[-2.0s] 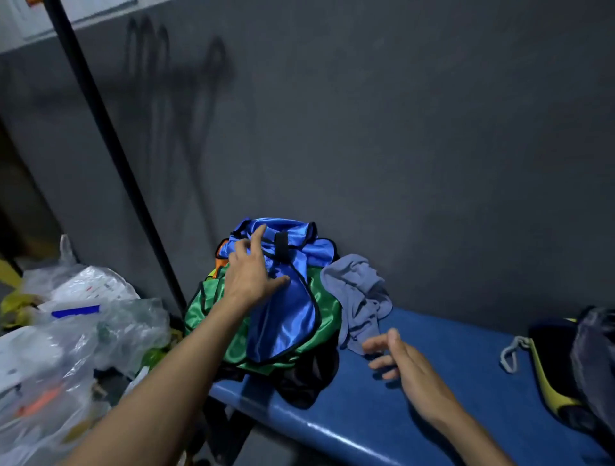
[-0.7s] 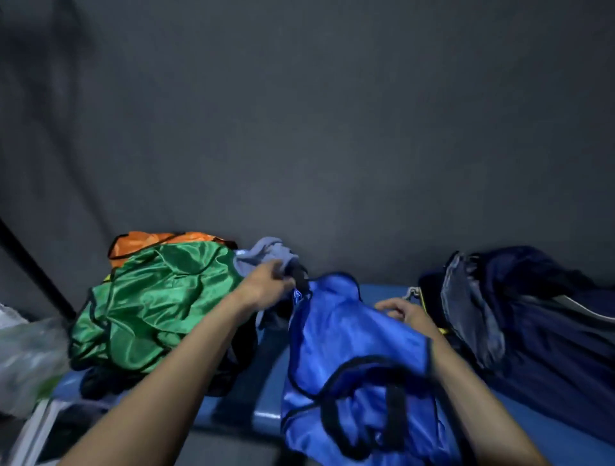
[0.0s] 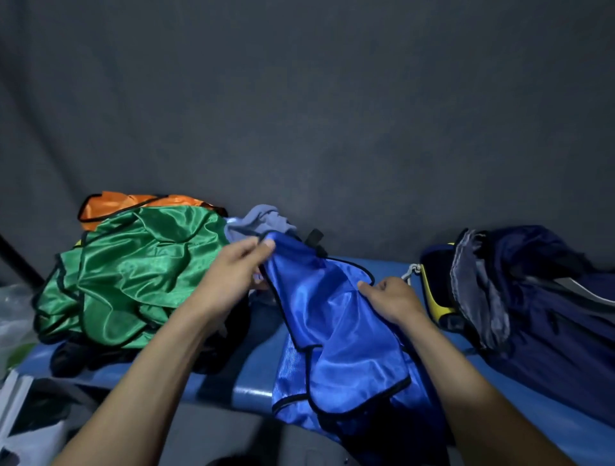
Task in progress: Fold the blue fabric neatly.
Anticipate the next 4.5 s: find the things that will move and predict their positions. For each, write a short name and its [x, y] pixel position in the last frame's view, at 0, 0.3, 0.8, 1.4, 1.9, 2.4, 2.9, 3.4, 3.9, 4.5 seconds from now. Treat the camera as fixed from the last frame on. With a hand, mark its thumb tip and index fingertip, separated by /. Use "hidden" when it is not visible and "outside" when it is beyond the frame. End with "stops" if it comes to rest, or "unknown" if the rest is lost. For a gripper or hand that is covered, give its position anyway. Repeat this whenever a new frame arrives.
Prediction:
blue satin vest with black trim: [341, 346] [326, 337] [339, 344] [355, 365] [356, 363] [355, 379] [345, 376] [348, 379] [324, 286] [386, 263]
left hand: [276, 242]/[275, 262] [224, 204]/[252, 219] [242, 191]/[260, 209] [332, 253]/[330, 239] [334, 270]/[348, 258] [341, 282]/[338, 288] [312, 249]/[284, 262] [322, 248]/[287, 261] outside outside
right hand: [359, 281]/[382, 301] [352, 291]/[366, 295] [402, 209]/[384, 196] [376, 235]/[361, 224] [371, 245]/[351, 221] [345, 279]/[315, 233] [345, 270]/[332, 282] [332, 272]/[343, 284] [387, 166]/[425, 169] unknown

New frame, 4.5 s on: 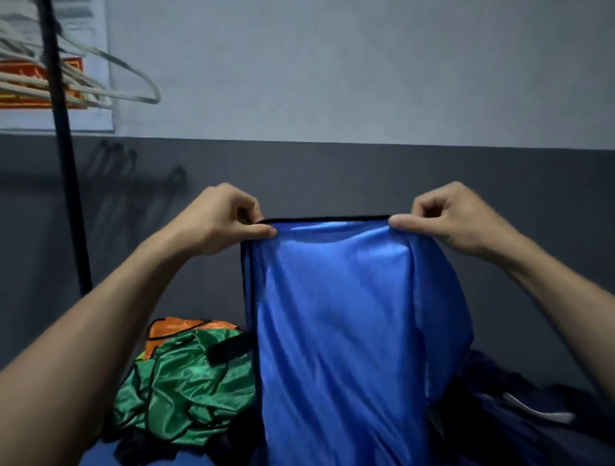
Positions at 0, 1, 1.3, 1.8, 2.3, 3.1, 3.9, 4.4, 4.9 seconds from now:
blue satin vest with black trim: [344, 351] [306, 370] [348, 398] [357, 412] [378, 415] [361, 391] [328, 432] [333, 438] [368, 392]
left hand: [277, 231]/[250, 233] [244, 229]/[239, 225] [238, 277]/[239, 260] [237, 285]/[246, 279] [264, 305]/[258, 299] [256, 279]/[258, 285] [330, 301]/[332, 302] [332, 302]/[340, 302] [311, 308]/[314, 300]
right hand: [390, 221]/[419, 236] [426, 312]/[448, 318] [455, 280]/[455, 277] [476, 292]/[471, 289] [488, 289]/[470, 282] [470, 287]/[468, 297] [335, 290]/[342, 300] [333, 299]/[344, 311] [384, 276]/[380, 273]

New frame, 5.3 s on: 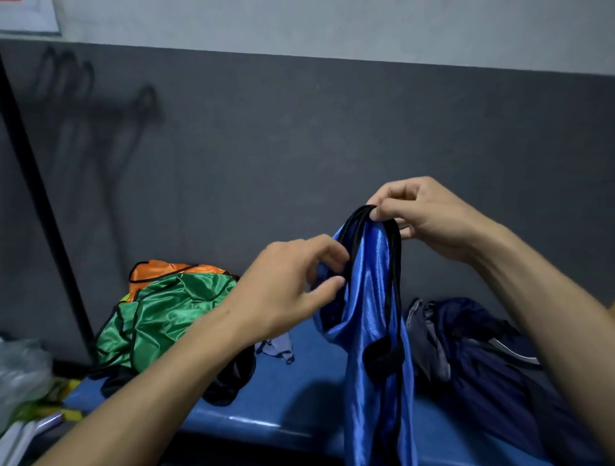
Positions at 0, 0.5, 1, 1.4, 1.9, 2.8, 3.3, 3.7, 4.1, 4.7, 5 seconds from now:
blue satin vest with black trim: [373, 341] [353, 341] [337, 342] [338, 343] [327, 346] [341, 339] [337, 349] [335, 337] [342, 337] [312, 332] [331, 332]
left hand: [340, 279]/[347, 263] [318, 280]/[310, 291] [302, 274]/[292, 281] [295, 277]/[308, 285] [313, 268]/[296, 278] [291, 269]/[265, 263] [314, 262]/[297, 247] [268, 256]/[256, 251] [280, 269]/[279, 247] [275, 216]/[267, 203] [275, 208]/[273, 196]
right hand: [371, 218]/[364, 216] [371, 227]/[368, 225] [373, 237]/[371, 235] [365, 241]/[360, 241] [364, 247]/[361, 250] [384, 238]/[378, 240] [368, 234]/[363, 242] [375, 220]/[364, 227] [379, 219]/[372, 228] [379, 211]/[377, 221] [379, 195]/[376, 203]

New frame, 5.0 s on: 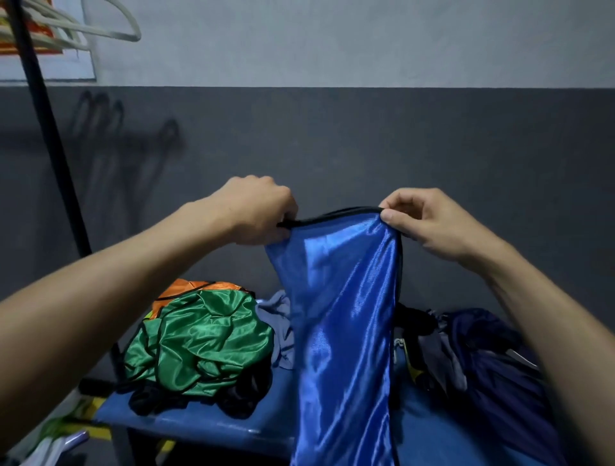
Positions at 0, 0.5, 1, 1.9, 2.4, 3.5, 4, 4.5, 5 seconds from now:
blue satin vest with black trim: [343, 341] [364, 342] [342, 342] [340, 352] [351, 338] [337, 369] [338, 389] [397, 326] [301, 381]
left hand: [287, 227]/[286, 216] [308, 240]/[293, 240] [311, 200]/[308, 202] [317, 263]/[320, 262] [331, 256]/[328, 241] [359, 178]/[327, 186] [350, 195]/[325, 205] [305, 218]/[311, 236] [209, 308]/[204, 328]
right hand: [383, 213]/[380, 220] [397, 206]/[394, 212] [417, 213]/[418, 214] [374, 264]/[371, 259] [365, 242]/[364, 243] [353, 284]/[363, 287] [380, 307]/[377, 306] [390, 243]/[381, 246] [269, 332]/[270, 332]

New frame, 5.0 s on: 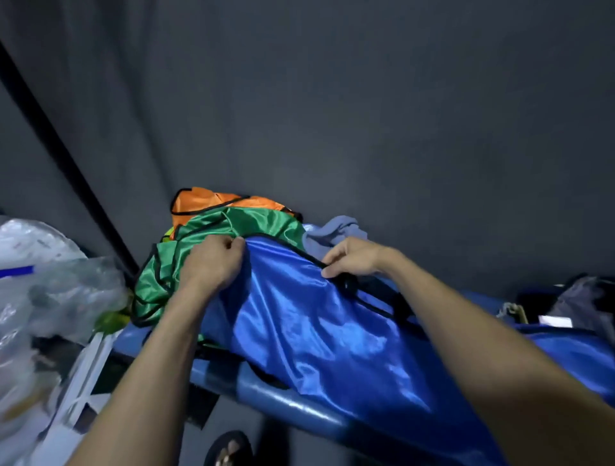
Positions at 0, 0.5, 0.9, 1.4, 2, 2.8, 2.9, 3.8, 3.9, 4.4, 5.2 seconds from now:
blue satin vest with black trim: [365, 351] [371, 356] [347, 345] [365, 346] [363, 350] [338, 337] [332, 336] [341, 337] [338, 338] [347, 346] [358, 355]
left hand: [237, 236]/[231, 263] [331, 257]/[331, 246] [453, 379]/[450, 356] [577, 342]/[566, 333] [563, 375]/[547, 370] [478, 340]/[491, 344] [479, 341]/[489, 344] [527, 330]/[523, 324] [514, 321]/[517, 323] [558, 329]/[544, 354] [565, 317]/[586, 355]
right hand: [321, 274]/[322, 274] [434, 271]/[434, 270] [597, 342]/outside [564, 359]/[582, 359] [580, 412]/[582, 406] [531, 358]/[543, 344] [520, 376]/[535, 359] [531, 329]/[549, 356] [535, 329]/[548, 354] [558, 311]/[533, 340] [573, 395]/[564, 308]

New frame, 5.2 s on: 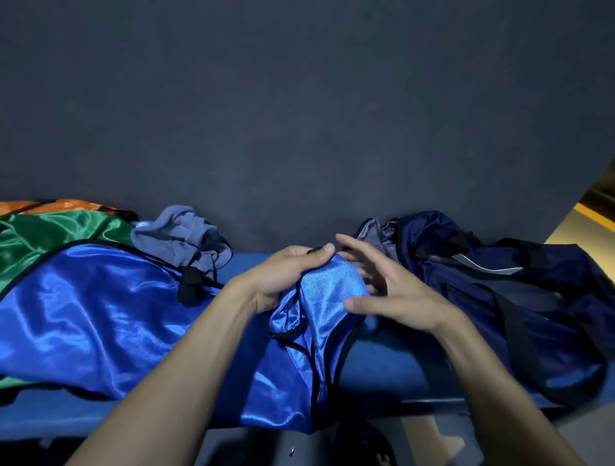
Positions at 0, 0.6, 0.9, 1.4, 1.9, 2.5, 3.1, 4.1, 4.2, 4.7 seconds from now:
blue satin vest with black trim: [161, 331] [173, 333] [175, 338] [183, 339] [186, 336] [188, 336] [198, 337] [219, 350] [221, 350] [261, 365]
left hand: [335, 250]/[348, 273] [321, 266]/[344, 250] [313, 271]/[337, 249] [354, 258]/[361, 240] [355, 248]/[356, 243] [348, 258]/[341, 273] [371, 251]/[370, 243] [274, 333]/[277, 325] [273, 343]/[278, 330] [311, 335]/[310, 313]
right hand: [343, 305]/[336, 243] [388, 278]/[363, 245] [392, 282]/[365, 280] [376, 266]/[367, 250] [355, 273]/[369, 277] [358, 287]/[369, 288] [370, 272]/[383, 246] [408, 265]/[405, 279] [416, 267]/[409, 274] [442, 269]/[447, 294]

